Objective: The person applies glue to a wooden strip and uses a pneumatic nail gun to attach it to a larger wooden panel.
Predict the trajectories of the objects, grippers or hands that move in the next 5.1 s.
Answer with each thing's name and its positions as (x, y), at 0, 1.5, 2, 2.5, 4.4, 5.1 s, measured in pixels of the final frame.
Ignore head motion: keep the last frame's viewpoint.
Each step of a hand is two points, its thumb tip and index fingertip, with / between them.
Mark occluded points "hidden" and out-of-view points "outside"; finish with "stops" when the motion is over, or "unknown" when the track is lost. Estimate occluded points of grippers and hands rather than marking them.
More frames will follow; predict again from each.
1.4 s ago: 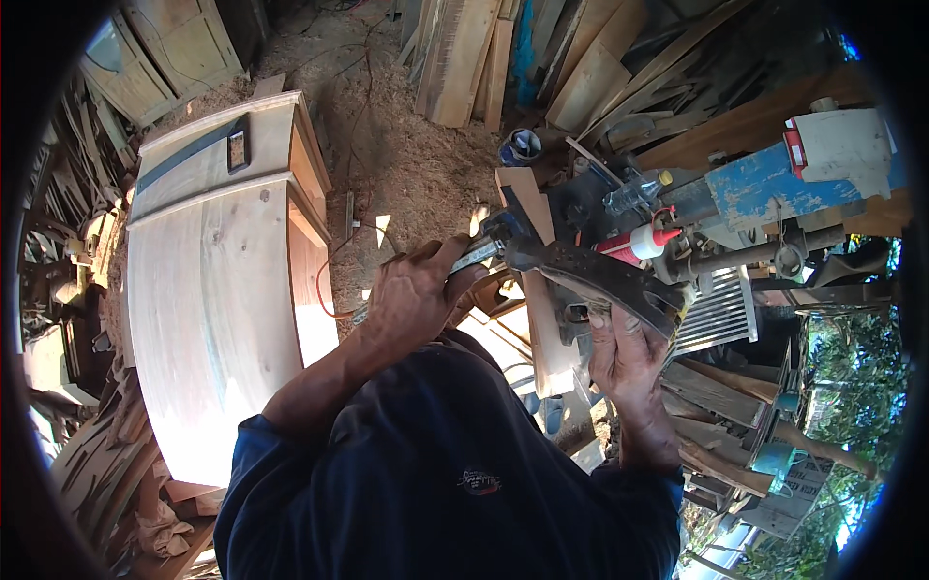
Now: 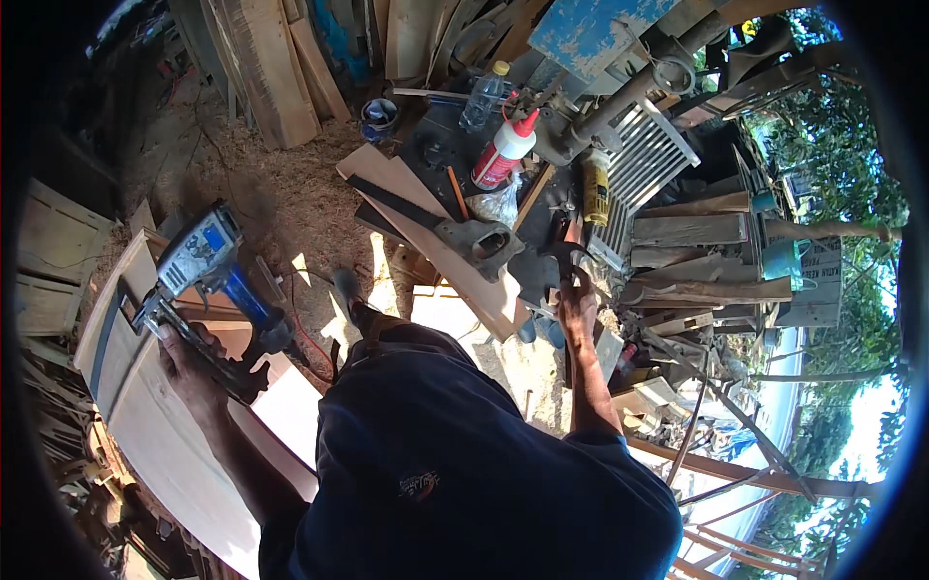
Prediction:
blue pneumatic nail gun: (208, 290) (186, 480) stops
hand saw: (443, 226) (415, 217) (462, 209) (472, 230) (472, 230) hidden
plain wooden plank: (425, 239) (425, 239) (425, 239) (411, 229) (340, 242) hidden
wooden plank with molded edge: (501, 294) hidden hidden hidden (416, 202) (319, 158)
left hand: (165, 328)/(185, 312) (206, 530)/(204, 507) (191, 510)/(201, 493) (199, 506)/(219, 500) (321, 219)/(325, 221) (374, 230)/(386, 236)
right hand: (563, 280)/(566, 268) (440, 242)/(436, 205) (463, 223)/(474, 193) (420, 244)/(430, 202) (462, 261)/(444, 213) (376, 197)/(324, 191)

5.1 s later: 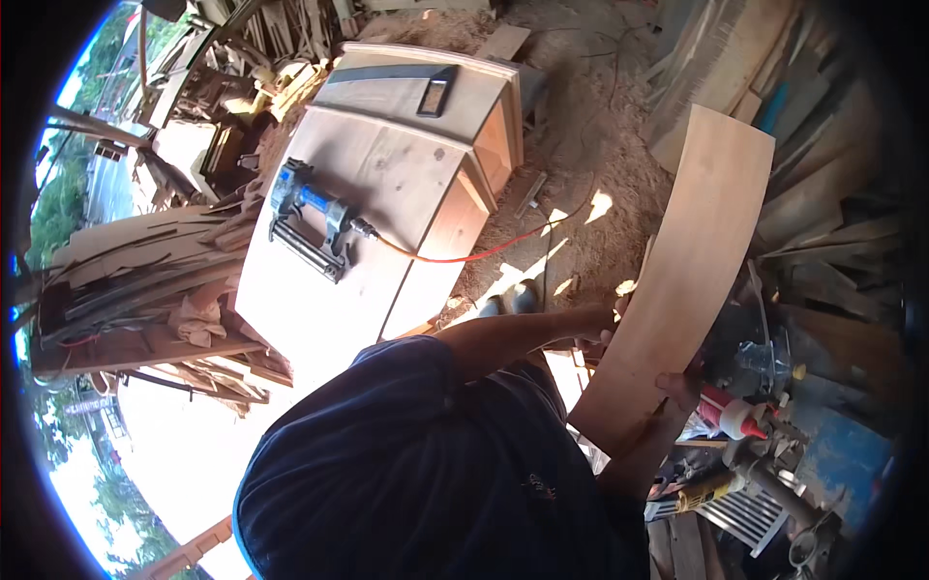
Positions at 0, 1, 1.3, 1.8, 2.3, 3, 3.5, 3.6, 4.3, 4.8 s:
wooden plank with molded edge: (685, 275) (301, 323) (305, 314) (304, 326) (303, 330) (314, 329) (304, 330) (305, 331) (308, 333) (308, 338)
left hand: (628, 325)/(625, 335) (274, 306)/(285, 299) (285, 288)/(279, 295) (279, 301)/(269, 297) (275, 301)/(268, 301) (274, 300)/(263, 297) (275, 302)/(261, 298) (274, 302)/(261, 299) (271, 305)/(259, 297) (269, 309)/(255, 297)
right hand: (665, 375)/(657, 299) (320, 342)/(302, 311) (368, 396)/(349, 357) (371, 403)/(354, 369) (368, 402)/(351, 369) (383, 388)/(377, 358) (368, 403)/(357, 367) (370, 401)/(357, 366) (372, 406)/(360, 368) (382, 371)/(384, 362)

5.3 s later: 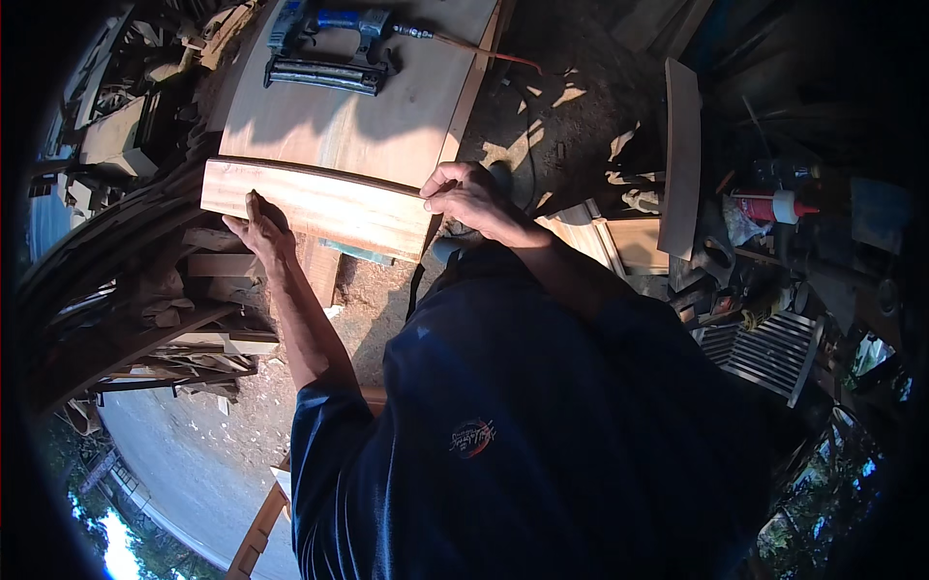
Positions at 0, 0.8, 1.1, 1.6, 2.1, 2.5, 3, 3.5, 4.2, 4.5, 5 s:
wooden plank with molded edge: (316, 204) (311, 210) (317, 205) (316, 215) (322, 203) (324, 200) (313, 199) (310, 192) (305, 189) (320, 196) (301, 196)
left hand: (252, 195)/(233, 192) (217, 196)/(209, 192) (218, 190)/(214, 190) (216, 194)/(204, 200) (223, 186)/(219, 191) (225, 190)/(216, 194) (230, 184)/(222, 200) (231, 174)/(225, 193) (232, 174)/(226, 180) (239, 197)/(237, 189) (229, 190)/(227, 186)
right hand: (428, 207)/(427, 200) (417, 209)/(421, 203) (422, 212)/(431, 187) (415, 234)/(426, 198) (419, 222)/(433, 197) (427, 216)/(440, 195) (403, 255)/(377, 205) (414, 251)/(379, 213) (424, 254)/(380, 215) (412, 254)/(375, 219) (387, 266)/(368, 222)

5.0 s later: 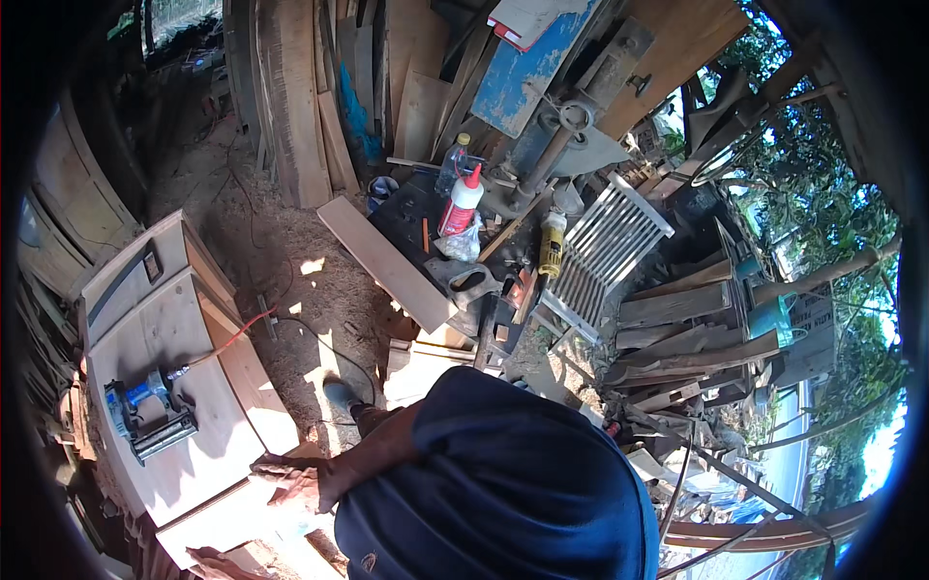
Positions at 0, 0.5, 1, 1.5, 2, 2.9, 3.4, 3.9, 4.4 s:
wooden plank with molded edge: (229, 519) (235, 513) (234, 510) (234, 511) (232, 510) (235, 505) (227, 500) (238, 505) (249, 540)
left hand: (189, 546)/(185, 545) (188, 543)/(181, 543) (189, 543)/(184, 545) (188, 544)/(183, 548) (189, 545)/(183, 549) (188, 536)/(187, 550) (184, 531)/(183, 548) (188, 537)/(182, 540) (204, 560)/(188, 559)
right hand: (313, 518)/(275, 502) (319, 473)/(266, 458) (310, 462)/(268, 459) (308, 456)/(272, 464) (303, 446)/(277, 460) (315, 471)/(282, 469) (300, 448)/(273, 462) (302, 428)/(265, 415) (334, 440)/(315, 430)

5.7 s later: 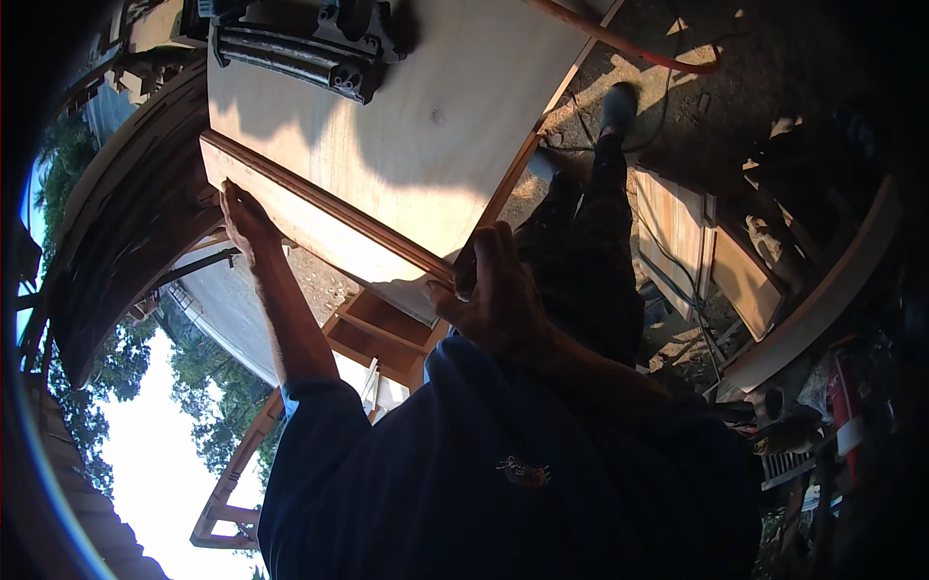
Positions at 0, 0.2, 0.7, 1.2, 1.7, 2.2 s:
wooden plank with molded edge: (322, 229) (324, 222) (317, 227) (297, 221) (368, 208) (394, 195)
left hand: (226, 186)/(239, 169) (240, 180)/(228, 171) (400, 299)/(384, 215) (354, 261)/(366, 226) (433, 318)/(436, 306) (460, 308)/(449, 271)
right hand: (433, 290)/(465, 259) (440, 284)/(470, 253) (438, 282)/(469, 235) (455, 310)/(481, 250) (512, 272)/(490, 260) (518, 290)/(481, 280)

